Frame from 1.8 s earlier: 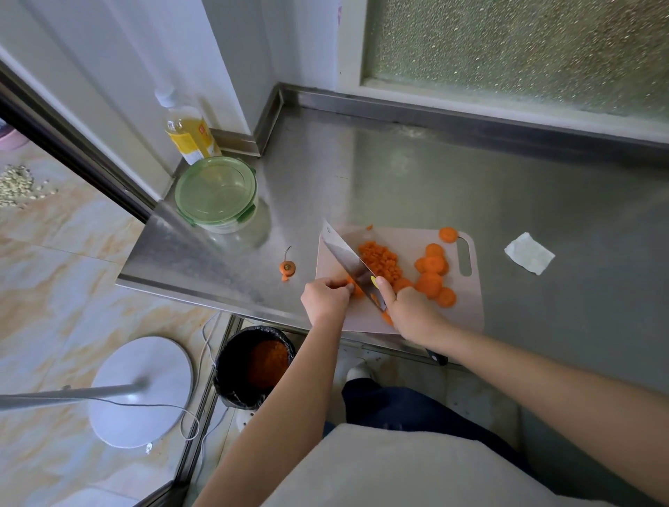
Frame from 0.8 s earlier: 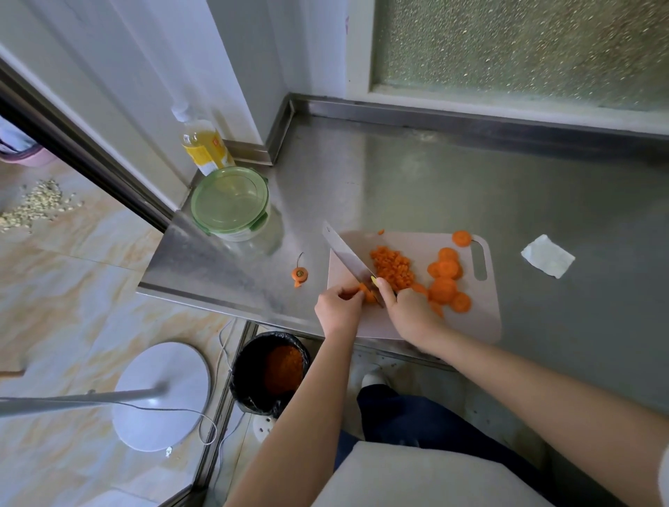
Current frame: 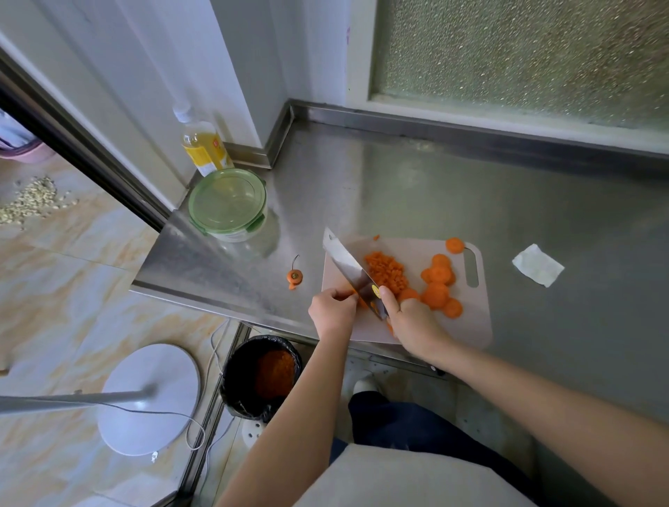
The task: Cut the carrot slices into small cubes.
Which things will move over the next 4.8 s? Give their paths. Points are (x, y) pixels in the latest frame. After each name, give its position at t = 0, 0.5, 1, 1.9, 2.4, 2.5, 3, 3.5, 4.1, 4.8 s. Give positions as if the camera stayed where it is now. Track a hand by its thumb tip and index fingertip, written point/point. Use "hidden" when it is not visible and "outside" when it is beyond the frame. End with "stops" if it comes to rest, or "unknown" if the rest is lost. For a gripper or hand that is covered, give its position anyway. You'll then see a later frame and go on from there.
kitchen knife with black handle: (363, 282) (361, 285) (355, 283) (361, 278) (359, 283) (359, 283) (357, 283) (364, 281) (356, 284) (382, 257)
bunch of carrot strips: (358, 298) (359, 300) (359, 300) (357, 297) (356, 299) (356, 299) (359, 300) (357, 297) (358, 295) (364, 285)
left hand: (354, 293)/(353, 292) (353, 293)/(354, 293) (353, 294)/(354, 298) (355, 295)/(351, 294) (355, 296)/(353, 295) (355, 296)/(353, 295) (354, 296)/(353, 296) (354, 295)/(354, 295) (353, 296)/(357, 295) (348, 283)/(345, 275)
right hand: (383, 284)/(392, 324) (376, 294)/(395, 335) (381, 295)/(388, 305) (374, 282)/(391, 316) (379, 290)/(392, 330) (377, 291)/(394, 332) (372, 292)/(386, 320) (383, 288)/(394, 329) (370, 292)/(387, 332) (398, 260)/(405, 302)

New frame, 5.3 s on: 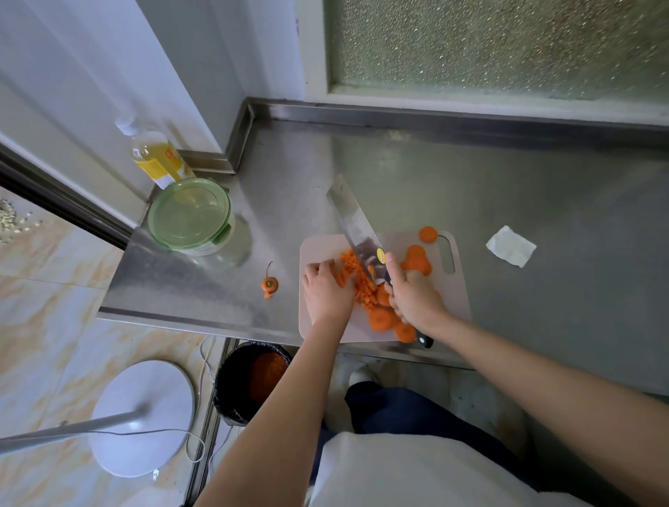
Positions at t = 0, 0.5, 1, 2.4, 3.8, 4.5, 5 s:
kitchen knife with black handle: (368, 246) (364, 250) (366, 250) (356, 265) (344, 296) (348, 322) (350, 322)
bunch of carrot strips: (344, 274) (342, 276) (346, 280) (328, 301) (323, 311) (338, 295) (338, 291)
left hand: (350, 271)/(329, 258) (340, 282)/(333, 262) (341, 291)/(338, 263) (322, 286)/(313, 267) (288, 269)/(294, 261) (340, 288)/(343, 289) (338, 284)/(340, 286)
right hand: (385, 251)/(394, 295) (382, 257)/(393, 297) (383, 257)/(393, 298) (374, 272)/(386, 312) (360, 311)/(392, 321) (353, 331)/(394, 329) (355, 333)/(396, 330)

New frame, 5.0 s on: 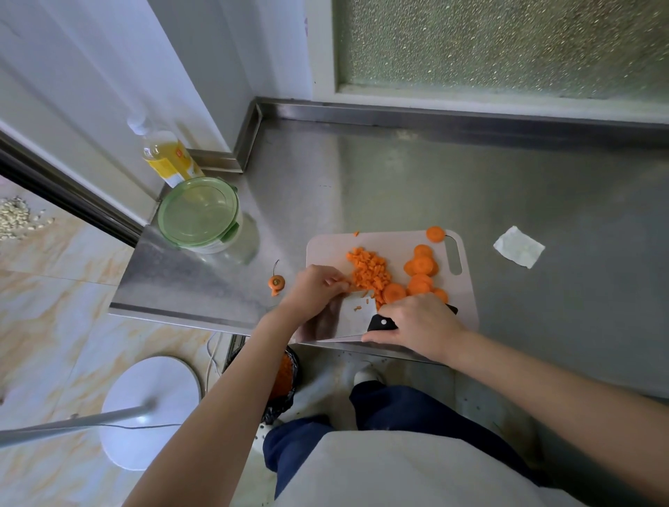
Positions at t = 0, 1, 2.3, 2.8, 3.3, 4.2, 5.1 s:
kitchen knife with black handle: (355, 321) (350, 267) (346, 275) (340, 271) (345, 267) (341, 277) (342, 271)
left hand: (344, 283)/(346, 285) (335, 286)/(335, 287) (339, 314)/(338, 293) (337, 309)/(338, 289) (337, 301)/(339, 286) (336, 301)/(337, 289) (334, 302)/(334, 294)
right hand: (361, 331)/(402, 330) (369, 279)/(382, 314) (362, 281)/(372, 320) (354, 285)/(368, 314) (362, 278)/(375, 318) (354, 289)/(370, 314) (357, 278)/(376, 318)

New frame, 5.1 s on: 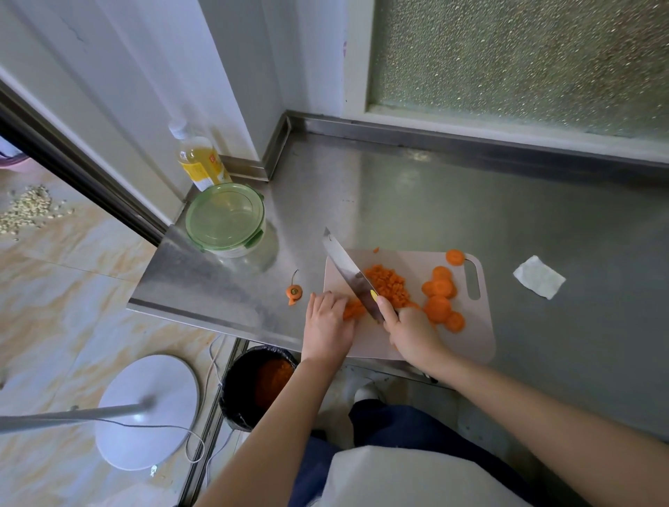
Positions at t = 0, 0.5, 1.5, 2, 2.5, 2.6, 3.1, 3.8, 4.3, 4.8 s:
right hand: (377, 295)/(393, 337) (371, 308)/(386, 342) (376, 299)/(395, 338) (373, 308)/(386, 332) (385, 299)/(388, 313) (387, 299)/(380, 316) (375, 302)/(393, 338) (369, 306)/(383, 334) (378, 290)/(390, 320) (380, 297)/(395, 336)

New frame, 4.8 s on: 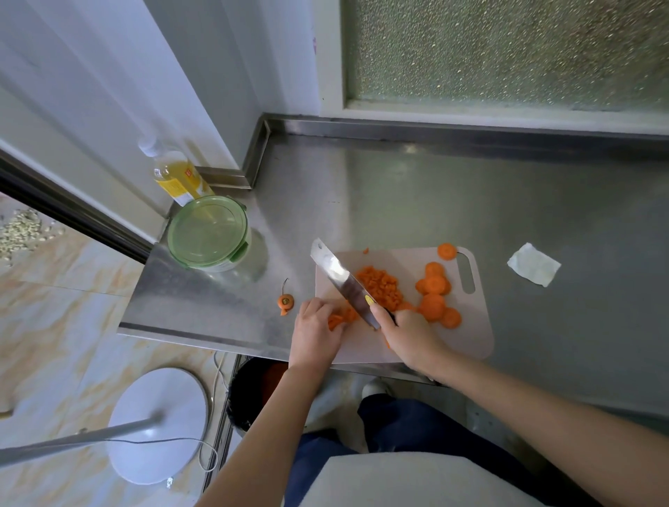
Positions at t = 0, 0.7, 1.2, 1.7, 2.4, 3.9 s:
kitchen knife with black handle: (355, 294) (337, 301) (356, 287) (345, 303) (345, 299) (354, 300)
bunch of carrot strips: (339, 319) (336, 321) (337, 317) (334, 321) (336, 318) (351, 313)
left hand: (344, 322)/(342, 314) (339, 325)/(340, 316) (343, 318)/(341, 306) (336, 333)/(326, 306) (333, 326)/(334, 314) (341, 319)/(349, 317)
right hand: (371, 302)/(389, 340) (351, 313)/(371, 332) (371, 295)/(382, 323) (360, 310)/(372, 338) (359, 308)/(373, 337) (367, 307)/(387, 332)

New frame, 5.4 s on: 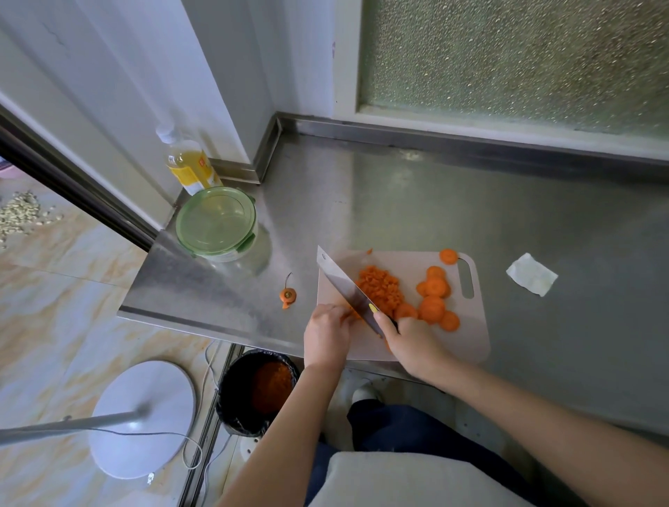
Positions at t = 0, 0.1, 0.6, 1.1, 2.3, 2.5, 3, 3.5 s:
kitchen knife with black handle: (359, 300) (358, 300) (350, 294) (362, 285) (354, 297) (350, 292) (363, 286) (363, 294)
left hand: (345, 316)/(349, 318) (345, 317)/(349, 319) (347, 312)/(351, 314) (351, 307)/(356, 302) (345, 311)/(352, 313) (347, 311)/(351, 314) (352, 309)/(355, 302) (342, 314)/(342, 303)
right hand: (377, 307)/(388, 337) (376, 309)/(388, 337) (365, 304)/(376, 331) (378, 292)/(388, 321) (369, 307)/(385, 333) (365, 303)/(379, 330) (379, 292)/(386, 324) (376, 301)/(393, 340)

